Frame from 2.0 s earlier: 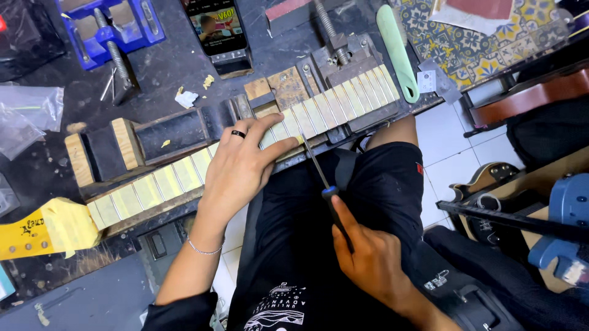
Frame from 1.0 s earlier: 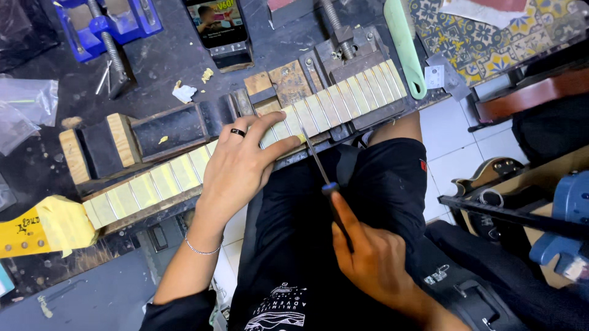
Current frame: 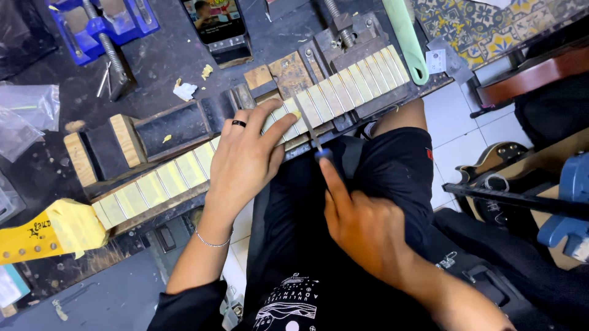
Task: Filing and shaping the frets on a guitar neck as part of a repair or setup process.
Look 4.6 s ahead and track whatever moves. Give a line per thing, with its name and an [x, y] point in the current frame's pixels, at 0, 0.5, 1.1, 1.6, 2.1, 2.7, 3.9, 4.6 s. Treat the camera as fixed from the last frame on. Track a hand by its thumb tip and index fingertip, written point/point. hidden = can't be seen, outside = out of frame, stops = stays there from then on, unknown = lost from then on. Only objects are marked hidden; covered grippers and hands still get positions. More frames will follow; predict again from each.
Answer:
fret file with blue and black handle: [323, 155] [327, 137] [332, 159] [332, 168] [335, 164] [342, 190] [335, 162] [336, 181]
left hand: [275, 147]/[291, 118] [275, 145]/[292, 123] [280, 139]/[301, 131] [277, 141]/[301, 130] [279, 139]/[300, 133] [277, 140]/[301, 134] [277, 139]/[299, 130] [280, 140]/[295, 125]
right hand: [328, 194]/[325, 161] [343, 178]/[340, 139] [353, 191]/[344, 158] [353, 198]/[343, 169] [359, 193]/[348, 165] [365, 220]/[355, 189] [366, 188]/[347, 161] [361, 209]/[347, 181]

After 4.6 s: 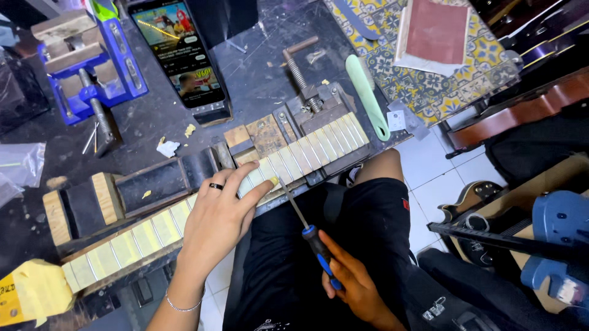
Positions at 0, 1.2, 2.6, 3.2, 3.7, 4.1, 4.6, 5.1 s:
fret file with blue and black handle: [310, 233] [307, 225] [305, 216] [314, 233] [315, 238] [311, 227] stops
right hand: [334, 261]/[321, 232] [331, 255]/[318, 225] [326, 247]/[315, 217] [334, 267]/[325, 234] [335, 271]/[326, 238] [330, 260]/[323, 227] [334, 256]/[325, 224] [332, 261]/[321, 228]

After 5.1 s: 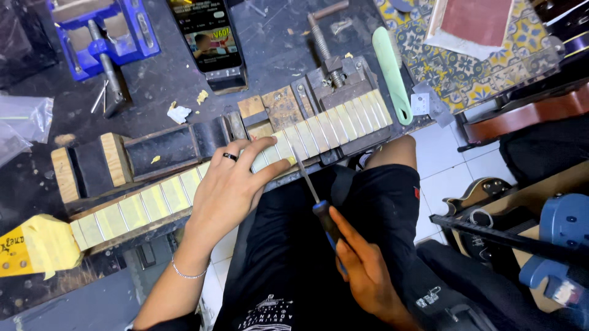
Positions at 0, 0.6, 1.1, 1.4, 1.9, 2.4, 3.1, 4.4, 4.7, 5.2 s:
fret file with blue and black handle: [321, 208] [322, 207] [318, 202] [322, 206] [311, 187] [313, 189] [307, 179] [311, 176] [309, 175] [318, 198]
left hand: [265, 172]/[285, 162] [263, 170]/[277, 155] [261, 176]/[280, 155] [261, 173]/[279, 153] [263, 176]/[279, 150] [264, 175]/[277, 149] [261, 176]/[279, 149] [264, 174]/[276, 143] [265, 174]/[276, 143] [265, 177]/[278, 149]
right hand: [341, 244]/[332, 209] [345, 237]/[333, 206] [341, 234]/[329, 200] [344, 236]/[334, 203] [332, 218]/[321, 185] [335, 220]/[324, 188] [327, 210]/[318, 177] [340, 201]/[323, 176] [335, 201]/[321, 176] [341, 224]/[327, 198]

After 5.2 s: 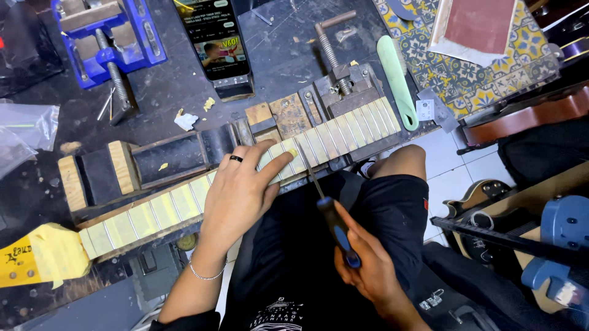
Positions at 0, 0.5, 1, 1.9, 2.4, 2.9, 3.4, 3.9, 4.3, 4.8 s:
fret file with blue and black handle: [325, 204] [328, 216] [330, 217] [335, 229] [328, 221] [335, 232] [335, 228] [335, 225] [327, 198] [324, 197]
left hand: [273, 183]/[286, 156] [270, 182]/[280, 155] [271, 181]/[280, 159] [270, 181]/[295, 174] stops
right hand: [350, 231]/[334, 204] [352, 244]/[337, 214] [354, 247]/[341, 215] [349, 270]/[345, 235] [338, 260]/[338, 226] [351, 270]/[346, 235] [354, 264]/[347, 228] [354, 260]/[346, 225] [349, 234]/[340, 200] [344, 235]/[337, 200]

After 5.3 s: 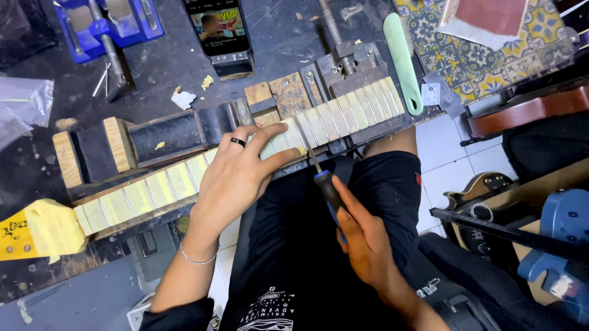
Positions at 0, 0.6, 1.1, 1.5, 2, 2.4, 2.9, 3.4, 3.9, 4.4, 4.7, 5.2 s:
fret file with blue and black handle: [323, 177] [332, 192] [325, 184] [317, 165] [330, 152] [366, 188] [353, 189] [338, 207] [336, 212] [329, 192] [335, 216] [336, 214]
left hand: [271, 162]/[296, 152] [271, 161]/[296, 149] [271, 162]/[291, 142] [271, 162]/[289, 137] [271, 167]/[287, 136] [276, 165]/[279, 123] [310, 204]/[316, 196] [289, 166]/[286, 146] [273, 165]/[299, 157] stops
right hand: [341, 211]/[335, 177] [350, 227]/[343, 193] [343, 220]/[336, 185] [336, 201]/[327, 168] [350, 188]/[342, 153] [371, 232]/[379, 189] [364, 231]/[365, 188] [363, 244]/[351, 201] [350, 256]/[345, 211] [343, 231]/[339, 192] [348, 257]/[345, 217] [350, 256]/[347, 215]

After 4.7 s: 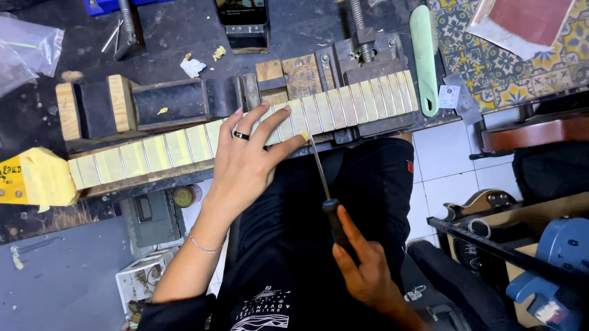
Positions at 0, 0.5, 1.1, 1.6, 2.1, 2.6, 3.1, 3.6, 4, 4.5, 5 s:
fret file with blue and black handle: [330, 205] [331, 204] [327, 199] [327, 193] [321, 176] [324, 196] [314, 160] [320, 172] [324, 183] [322, 177] [329, 182]
left hand: [276, 143]/[301, 140] [273, 146]/[301, 140] [271, 148]/[299, 140] [278, 144]/[299, 136] [280, 138]/[293, 126] [275, 139]/[299, 140] [283, 131]/[294, 121] [285, 131]/[297, 121] [280, 132]/[296, 120] [283, 132]/[296, 117] [284, 129]/[297, 117]
right hand: [337, 248]/[340, 208] [340, 247]/[342, 206] [331, 242]/[339, 203] [340, 231]/[341, 192] [329, 218]/[335, 179] [323, 235]/[328, 207] [315, 202]/[319, 166] [322, 214]/[329, 179] [326, 228]/[333, 191] [324, 222]/[330, 185] [343, 222]/[342, 185]

